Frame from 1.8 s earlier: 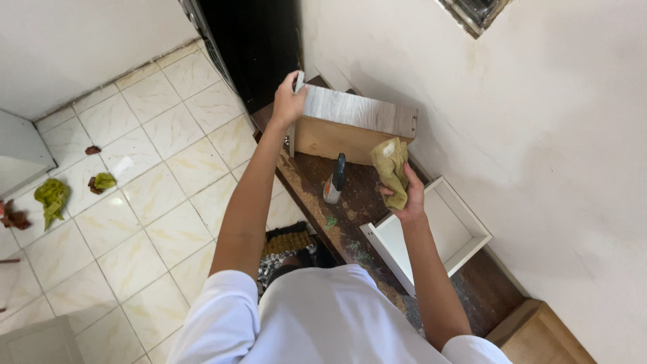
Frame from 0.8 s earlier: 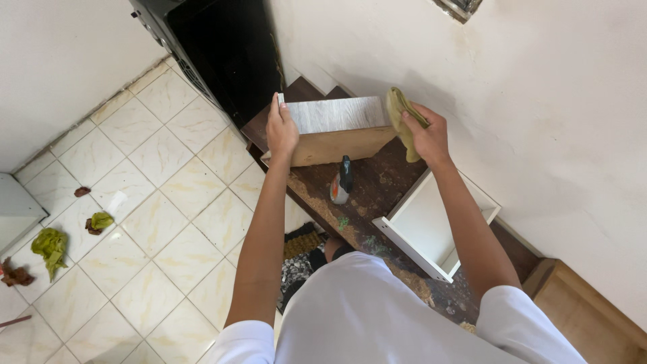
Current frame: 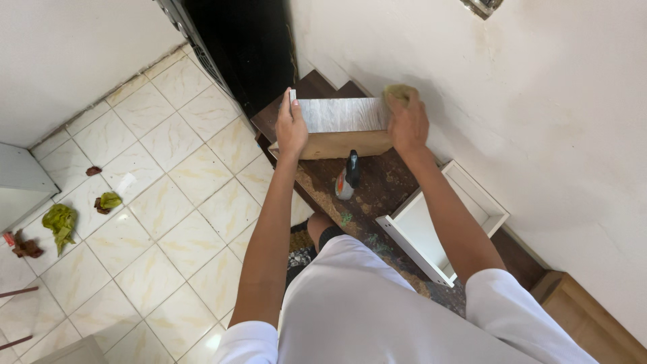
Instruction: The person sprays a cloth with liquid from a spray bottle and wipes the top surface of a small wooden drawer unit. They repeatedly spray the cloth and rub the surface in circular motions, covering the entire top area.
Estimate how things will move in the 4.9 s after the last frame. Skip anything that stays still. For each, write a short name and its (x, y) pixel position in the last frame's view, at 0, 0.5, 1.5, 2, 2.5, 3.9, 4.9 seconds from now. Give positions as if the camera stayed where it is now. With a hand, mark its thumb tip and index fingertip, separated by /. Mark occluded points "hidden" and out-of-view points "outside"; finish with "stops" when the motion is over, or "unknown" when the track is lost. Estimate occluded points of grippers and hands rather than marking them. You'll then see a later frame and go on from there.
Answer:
olive-yellow cloth: (398, 95) (387, 99) (395, 102) (407, 100) (399, 98) (409, 108) (384, 113)
left hand: (294, 100)/(288, 87) (294, 107)/(288, 91) (296, 109)/(290, 95) (295, 109)/(289, 94) (295, 108)/(289, 92) (296, 113)/(290, 96) (297, 114)/(291, 98)
right hand: (396, 113)/(385, 96) (392, 124)/(378, 105) (398, 129)/(385, 108) (407, 129)/(394, 108) (402, 120)/(388, 103) (410, 130)/(397, 110) (388, 133)/(374, 119)

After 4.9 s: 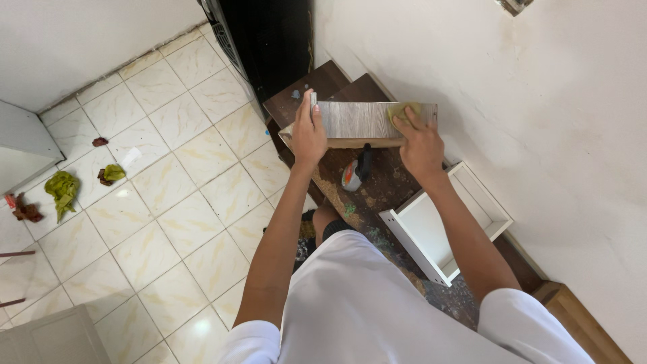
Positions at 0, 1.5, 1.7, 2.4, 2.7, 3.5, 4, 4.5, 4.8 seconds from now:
olive-yellow cloth: (402, 113) (436, 114) (414, 102) (383, 118) (396, 93) (388, 114) (382, 115) (379, 117) (415, 90)
left hand: (314, 107)/(309, 91) (315, 105)/(308, 89) (315, 106)/(309, 90) (316, 98)/(304, 83) stops
right hand: (405, 134)/(392, 119) (435, 138)/(426, 118) (416, 128)/(404, 107) (394, 140)/(377, 125) (399, 114)/(384, 96) (402, 142)/(383, 123) (399, 140)/(378, 123) (394, 143)/(375, 125) (411, 115)/(400, 92)

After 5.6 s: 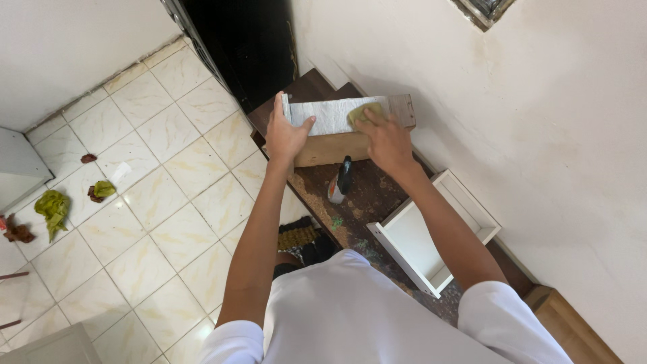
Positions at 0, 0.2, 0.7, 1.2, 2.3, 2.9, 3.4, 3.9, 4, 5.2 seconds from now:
olive-yellow cloth: (364, 113) (389, 116) (374, 119) (371, 105) (354, 113) (382, 116) (385, 120) (368, 117) (387, 114) (383, 105)
left hand: (313, 121)/(278, 90) (313, 120)/(279, 89) (309, 111)/(277, 88) (298, 105)/(280, 90) (290, 102)/(284, 88) (291, 102)/(283, 88) (289, 101)/(281, 87) (290, 102)/(283, 88) (290, 103)/(282, 87) (297, 117)/(287, 107)
right hand: (377, 136)/(359, 122) (399, 141)/(383, 125) (390, 147)/(371, 129) (384, 128)/(367, 114) (370, 139)/(352, 122) (396, 145)/(378, 125) (397, 147)/(379, 129) (382, 143)/(363, 126) (395, 143)/(379, 123) (387, 125)/(374, 108)

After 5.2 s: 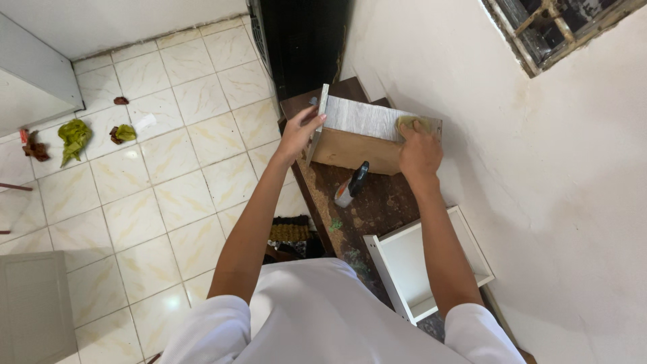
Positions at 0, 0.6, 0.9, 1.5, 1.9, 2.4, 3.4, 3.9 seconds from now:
olive-yellow cloth: (410, 124) (401, 119) (359, 117) (351, 115) (357, 104) (350, 102) (352, 100) (359, 103)
right hand: (409, 144)/(401, 124) (398, 137)/(389, 117) (366, 146)/(352, 124) (361, 143)/(347, 122) (356, 132)/(348, 107) (353, 125)/(340, 105) (347, 127)/(339, 103) (355, 126)/(345, 104)

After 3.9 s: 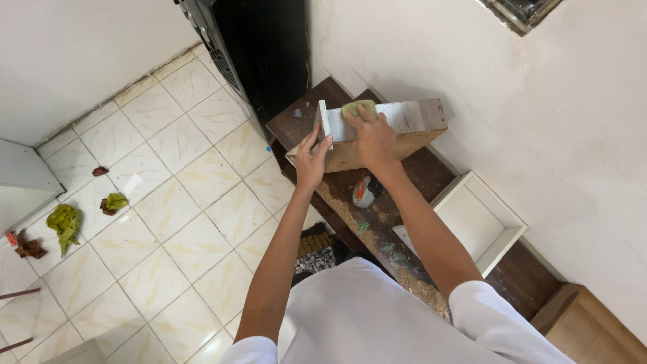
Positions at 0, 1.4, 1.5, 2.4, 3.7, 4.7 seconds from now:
olive-yellow cloth: (358, 110) (398, 120) (399, 107) (424, 122) (409, 121) (393, 106)
left hand: (330, 137)/(317, 124) (332, 134)/(320, 122) (334, 135)/(322, 123) (338, 131)/(309, 108) (348, 135)/(312, 105) (345, 147)/(309, 107)
right hand: (361, 133)/(345, 115) (402, 141)/(384, 125) (399, 128)/(386, 110) (425, 138)/(412, 127) (423, 147)/(404, 128) (399, 130)/(382, 112)

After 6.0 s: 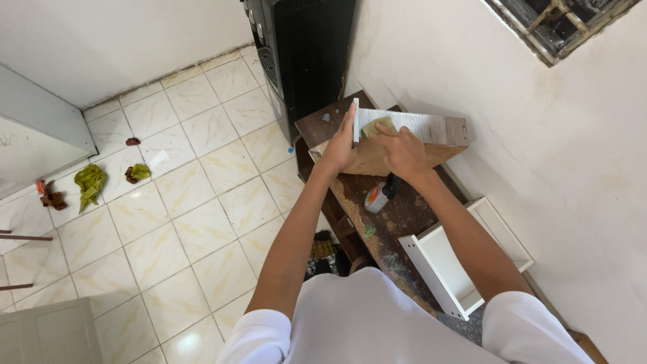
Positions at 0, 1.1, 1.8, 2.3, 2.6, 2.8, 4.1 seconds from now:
olive-yellow cloth: (376, 127) (379, 139) (441, 167) (437, 173) (439, 188) (440, 181) (423, 172)
spray bottle with black trigger: (379, 195) (379, 195) (379, 195) (380, 183) (373, 185) (373, 187) (383, 183)
left hand: (351, 150)/(353, 100) (350, 149)/(350, 101) (365, 209)/(360, 187) (406, 191)/(394, 157) (394, 179)/(386, 158) (392, 181)/(390, 167) (406, 183)/(403, 169)
right hand: (396, 149)/(373, 133) (397, 159)/(373, 147) (441, 167)/(445, 154) (452, 172)/(441, 166) (439, 187)/(444, 176) (445, 181)/(445, 170) (439, 167)/(427, 155)

